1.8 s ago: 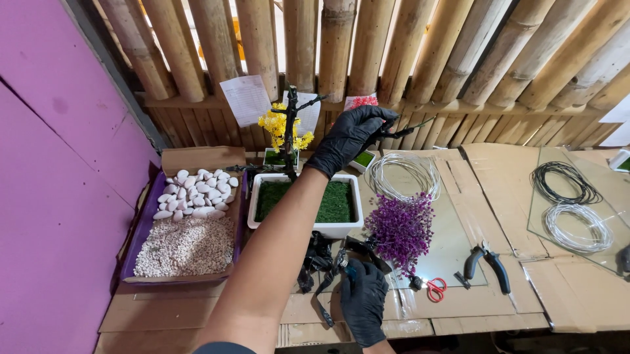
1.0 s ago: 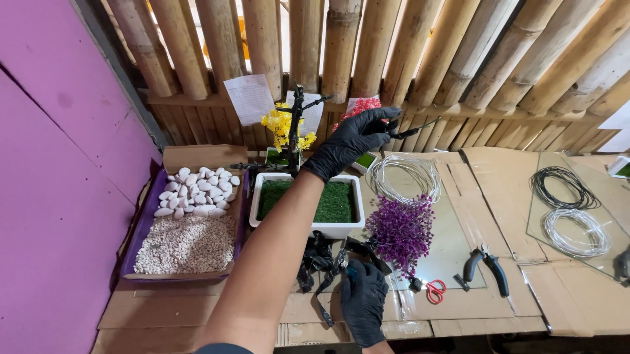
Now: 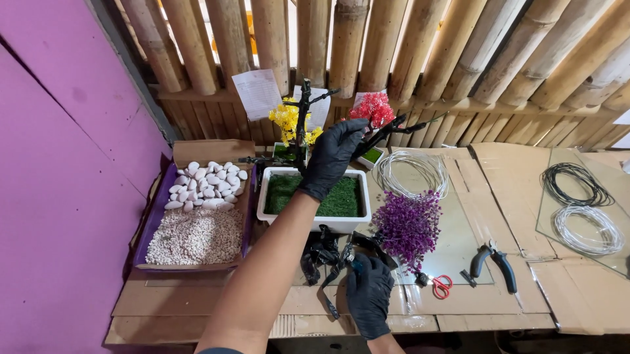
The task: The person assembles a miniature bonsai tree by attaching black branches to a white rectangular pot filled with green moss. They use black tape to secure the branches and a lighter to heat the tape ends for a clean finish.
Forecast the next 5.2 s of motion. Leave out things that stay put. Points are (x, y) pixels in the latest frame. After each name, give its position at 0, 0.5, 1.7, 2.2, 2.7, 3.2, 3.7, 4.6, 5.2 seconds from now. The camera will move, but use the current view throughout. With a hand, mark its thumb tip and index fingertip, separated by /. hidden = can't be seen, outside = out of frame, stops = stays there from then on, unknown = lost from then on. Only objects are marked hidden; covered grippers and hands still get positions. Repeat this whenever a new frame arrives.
blue lighter: (354, 264) (353, 266) hidden (366, 273) (382, 143) (382, 147) (382, 146) (384, 148) (385, 151)
left hand: (361, 132)/(367, 121) (331, 180)/(334, 161) (365, 141)/(370, 140) (365, 144)/(370, 140) (367, 144)/(368, 137) (357, 130)/(360, 127) (349, 136)/(350, 130) (359, 148)/(360, 143) (364, 145)/(368, 140)
right hand: (352, 272)/(359, 255) (350, 271)/(357, 252) (365, 270)/(372, 257) (353, 276)/(366, 259) (353, 149)/(359, 134) (359, 150)/(364, 145) (363, 157)/(363, 148) (368, 145)/(371, 138) (365, 153)/(368, 150)

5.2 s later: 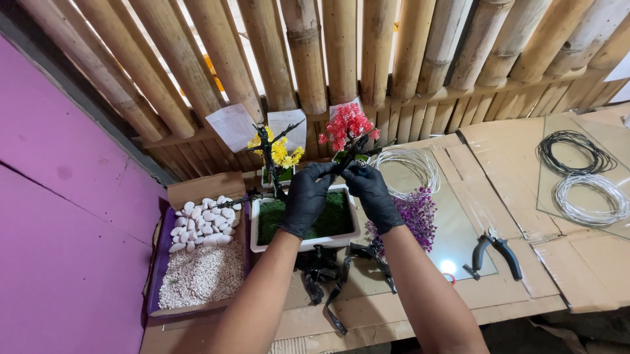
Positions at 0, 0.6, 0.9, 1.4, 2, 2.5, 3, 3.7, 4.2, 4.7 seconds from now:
blue lighter: (358, 170) (361, 171) (363, 181) (357, 181) (351, 182) (345, 181) hidden hidden hidden hidden
left hand: (335, 169)/(339, 163) (339, 169)/(335, 149) (341, 170)/(337, 152) (339, 170)/(337, 153) (340, 168)/(338, 153) (340, 170)/(338, 153) (336, 171)/(331, 148) (303, 229)/(305, 209) (282, 310)/(280, 293) (280, 311)/(280, 294)
right hand: (341, 173)/(344, 169) (341, 171)/(345, 167) (360, 185)/(356, 179) (348, 184)/(344, 192) (344, 180)/(348, 189) (338, 180)/(343, 189) (336, 186)/(340, 177) (341, 188)/(344, 169) (329, 185)/(326, 171) (329, 196)/(336, 185)

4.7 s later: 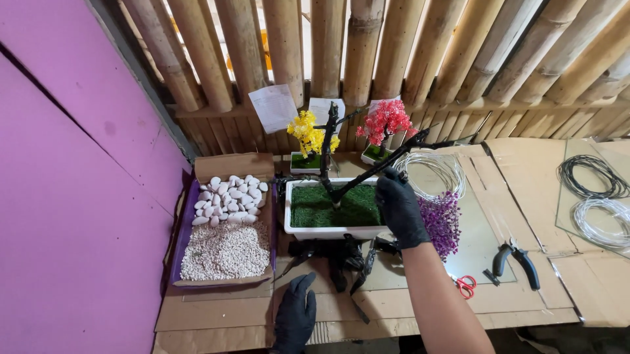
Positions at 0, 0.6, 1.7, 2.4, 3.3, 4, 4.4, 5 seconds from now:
blue lighter: hidden (383, 195) (382, 269) (393, 271) stops
narrow black tape strip: (358, 282) (358, 282) (358, 282) (365, 273) (361, 299) stops
short black tape strip: (387, 247) (387, 247) (387, 247) (387, 247) (398, 244) (386, 263) (407, 251) (405, 257)
left hand: (310, 292)/(312, 275) (311, 291)/(312, 276) (313, 296)/(319, 285) (317, 292)/(321, 281) (314, 297)/(320, 285) (359, 279)/(360, 281) (321, 276)/(321, 269) (338, 274)/(335, 258)
right hand: (379, 183)/(386, 172) (377, 206)/(377, 190) (381, 273)/(386, 264) (355, 281)/(368, 278) (408, 248)/(411, 249) (404, 262)/(404, 256) (418, 247)/(421, 245) (436, 243)/(442, 234)

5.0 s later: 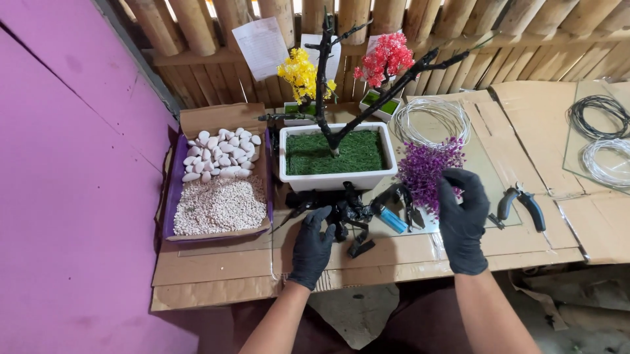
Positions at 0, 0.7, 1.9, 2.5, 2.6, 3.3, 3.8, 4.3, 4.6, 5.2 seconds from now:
long black tape strip: hidden (349, 193) (375, 172) (387, 153) (393, 150) (431, 157) (417, 141) (409, 139) (373, 170) (360, 175)
left hand: (334, 223)/(330, 207) (326, 220)/(322, 211) (335, 184)/(342, 169) (313, 190)/(314, 180) (310, 199)/(317, 182) (306, 200)/(297, 170) (392, 197)/(392, 170) (349, 169)/(355, 168) (355, 171)/(362, 171) (343, 178)/(350, 176)
right hand: (438, 178)/(445, 168) (360, 195)/(361, 193) (420, 162)/(415, 148) (481, 123)/(479, 103) (502, 119)/(497, 104) (509, 115)/(503, 108) (512, 73)/(497, 62) (504, 110)/(498, 91) (455, 169)/(466, 94) (377, 185)/(371, 168)

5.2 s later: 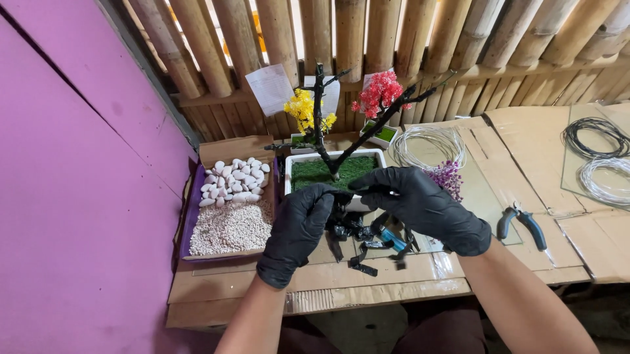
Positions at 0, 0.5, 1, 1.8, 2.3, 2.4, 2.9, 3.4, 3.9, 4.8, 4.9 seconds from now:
long black tape strip: (345, 193) (348, 198) (366, 197) (423, 187) (400, 192) (398, 197) (398, 209) (384, 219) (381, 219) (338, 201) (336, 201)
left hand: (331, 195)/(337, 194) (323, 193)/(321, 210) (312, 189)/(315, 202) (340, 202)/(340, 204) (355, 204)/(349, 204) (364, 208)/(359, 201) (344, 213)/(352, 216) (352, 245)/(355, 233) (366, 246)/(369, 238) (329, 190)/(330, 181) (328, 189)/(328, 180)
right hand: (359, 200)/(353, 186) (367, 205)/(363, 198) (396, 193)/(394, 190) (426, 187)/(426, 184) (405, 188)/(401, 182) (398, 186)/(396, 180) (422, 175)/(413, 166) (422, 179)/(414, 173) (411, 180)/(405, 175) (343, 203)/(340, 200) (343, 207)/(342, 205)

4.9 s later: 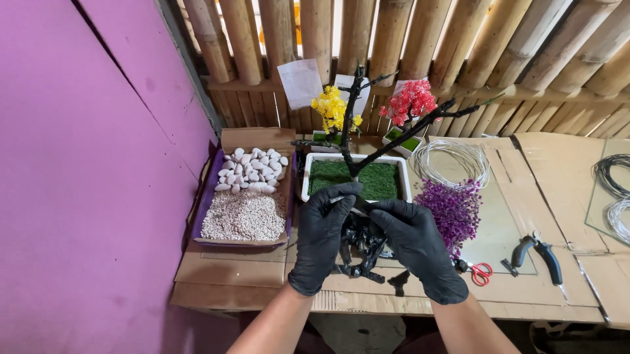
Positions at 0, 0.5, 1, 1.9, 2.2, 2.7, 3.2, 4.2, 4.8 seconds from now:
long black tape strip: (362, 206) (356, 203) (348, 178) (340, 137) (340, 143) (345, 147) (348, 156) (350, 151) (354, 150)
left hand: (356, 192)/(357, 183) (341, 180)/(343, 172) (345, 164)/(343, 160) (334, 126)/(337, 125) (334, 129)/(337, 127) (340, 134)/(342, 131) (335, 140)/(342, 138) (339, 149)/(345, 137) (328, 151)/(336, 139)
right hand: (368, 212)/(367, 210) (367, 217)/(365, 220) (341, 184)/(344, 181) (342, 142)/(345, 145) (344, 145)/(345, 150) (344, 147)/(349, 154) (353, 157)/(355, 159) (353, 142)/(350, 135) (353, 127)/(354, 118)

